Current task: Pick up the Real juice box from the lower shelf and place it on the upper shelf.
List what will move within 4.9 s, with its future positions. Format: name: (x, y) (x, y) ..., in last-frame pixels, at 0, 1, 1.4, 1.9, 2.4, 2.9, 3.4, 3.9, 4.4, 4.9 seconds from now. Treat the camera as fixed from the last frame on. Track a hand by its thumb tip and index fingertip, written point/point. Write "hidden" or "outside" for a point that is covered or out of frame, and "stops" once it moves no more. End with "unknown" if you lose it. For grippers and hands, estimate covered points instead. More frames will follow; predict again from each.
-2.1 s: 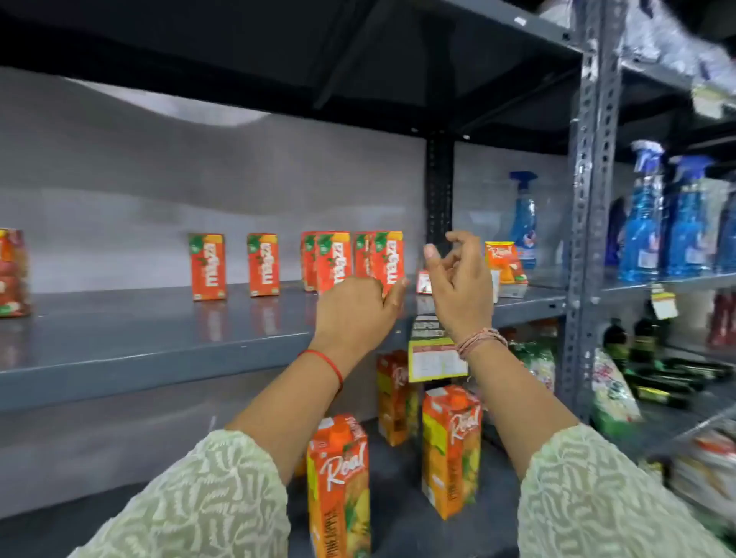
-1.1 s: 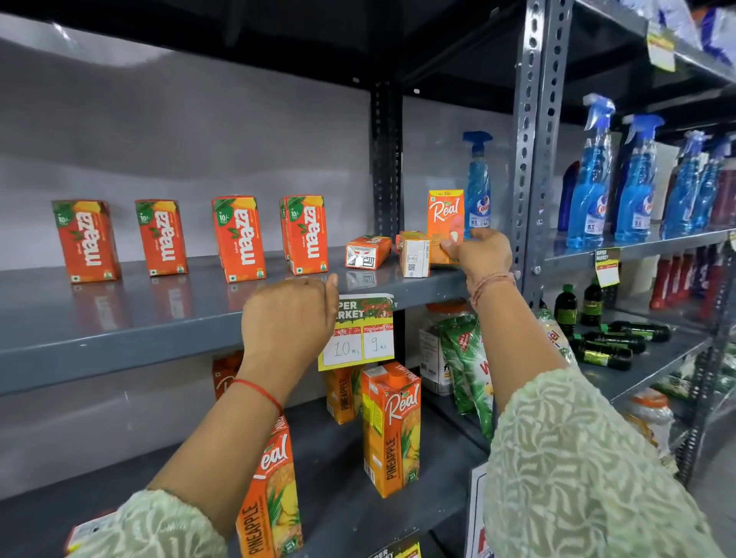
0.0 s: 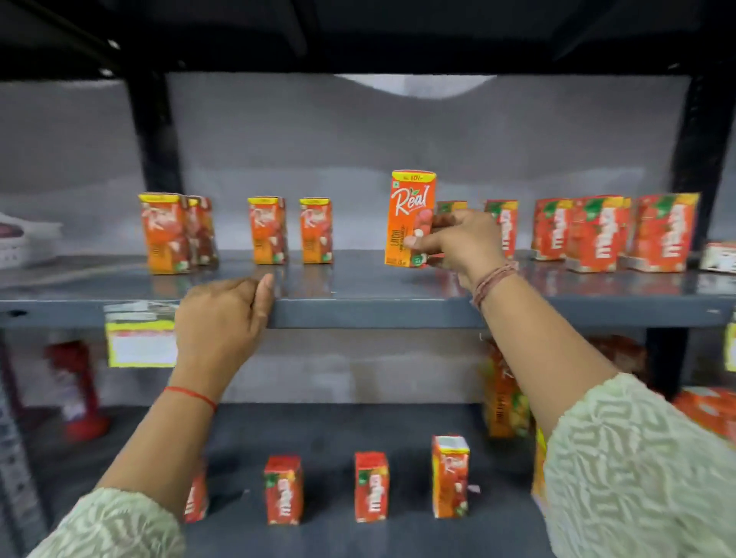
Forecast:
small orange Real litchi juice box: (411, 219) (212, 234) stops
small orange Real litchi juice box: outside outside outside outside outside outside outside (722, 229) (380, 223) (261, 234)
left hand: (266, 276)/(247, 313) (180, 272)/(191, 293) (187, 272)/(193, 293) (481, 282)/(458, 309) (631, 277)/(594, 309) (632, 279)/(593, 307) (635, 283)/(595, 309) (519, 282)/(493, 317) (274, 278)/(257, 309) (208, 285)/(211, 299)
right hand: (400, 248)/(415, 231) (206, 250)/(236, 237) (221, 245)/(258, 225) (560, 229)/(560, 219) outside outside outside (681, 255)/(712, 236) (351, 248)/(376, 232) (236, 251)/(270, 241)

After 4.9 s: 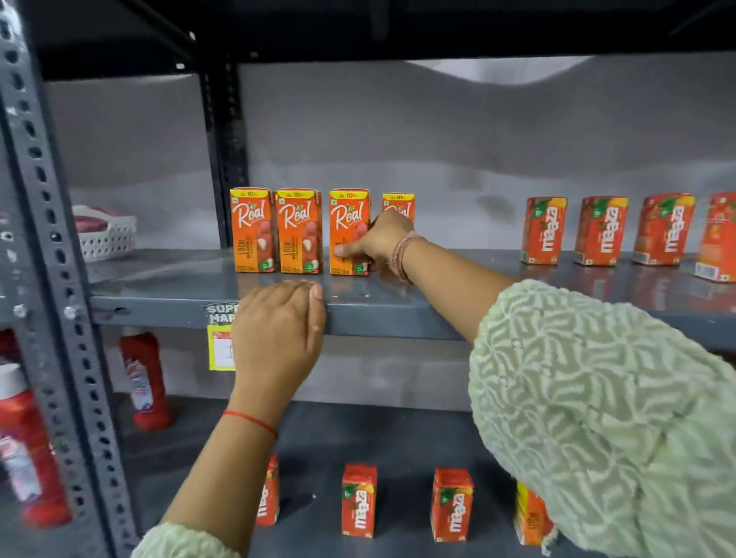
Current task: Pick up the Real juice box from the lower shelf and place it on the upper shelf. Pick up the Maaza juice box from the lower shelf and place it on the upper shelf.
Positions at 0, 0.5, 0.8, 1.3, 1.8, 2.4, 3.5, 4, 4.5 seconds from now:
small red Maaza juice box: outside outside outside outside outside outside (597, 234) (573, 237) (577, 237)
left hand: (311, 287)/(306, 301) (316, 282)/(314, 302) (487, 287)/(468, 323) outside outside outside (560, 283)/(532, 325) stops
right hand: (325, 249)/(353, 239) (355, 240)/(385, 241) (592, 224)/(585, 217) outside outside outside (576, 265)/(586, 240) (552, 261)/(567, 243) (566, 267)/(579, 251)

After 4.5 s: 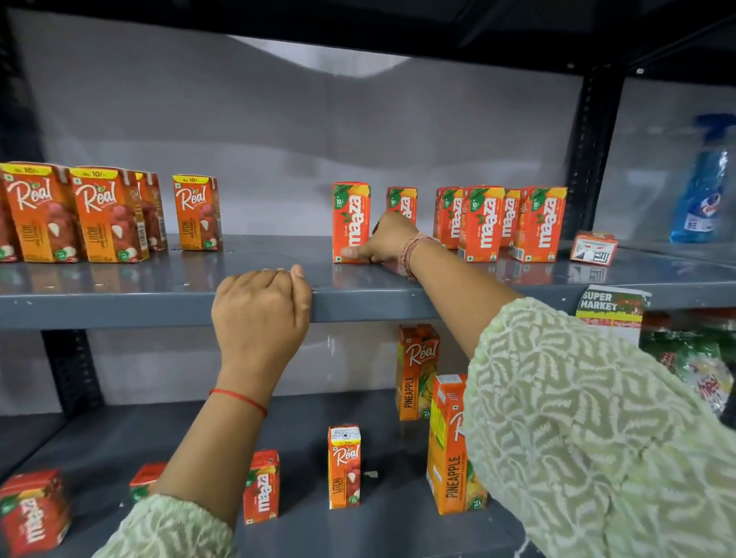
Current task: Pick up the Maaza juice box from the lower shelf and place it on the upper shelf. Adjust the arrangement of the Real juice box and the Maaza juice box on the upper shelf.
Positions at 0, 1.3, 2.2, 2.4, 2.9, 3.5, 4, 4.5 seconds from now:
small orange Real litchi juice box: (107, 214) (107, 214) (107, 214) (107, 214) (107, 214) (107, 214) (107, 214) (126, 217)
small red Maaza juice box: (593, 247) (617, 229) (399, 225) (396, 225) (395, 224) (389, 218) stops
left hand: (289, 266)/(281, 303) (518, 273)/(495, 290) (315, 272)/(299, 291) (314, 271)/(302, 294) (313, 272)/(301, 296) (275, 276)/(265, 281) (32, 243)/(18, 250) (41, 235)/(23, 234)
right hand: (341, 251)/(365, 236) (600, 246)/(647, 234) (386, 242)/(406, 222) (378, 243)/(401, 220) (380, 242)/(400, 219) (367, 212)/(376, 204) (109, 241)/(161, 221) (96, 246)/(132, 226)

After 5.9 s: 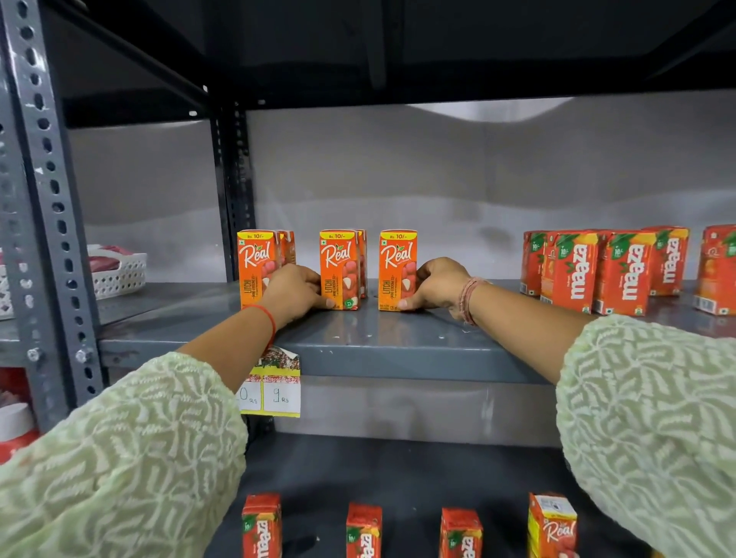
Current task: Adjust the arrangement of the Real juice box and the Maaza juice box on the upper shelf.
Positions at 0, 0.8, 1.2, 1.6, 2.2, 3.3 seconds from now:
small red Maaza juice box: (624, 273) (624, 273) (624, 273) (617, 272) (634, 274) (642, 273)
left hand: (335, 300)/(325, 283) (320, 299)/(312, 288) (498, 281)/(472, 258) (569, 313)/(544, 290) (574, 300)/(538, 287) (585, 301)/(571, 300)
right hand: (394, 305)/(403, 288) (402, 304)/(413, 291) (629, 297)/(633, 285) (616, 311)/(612, 291) (663, 289)/(662, 286) (679, 298)/(677, 292)

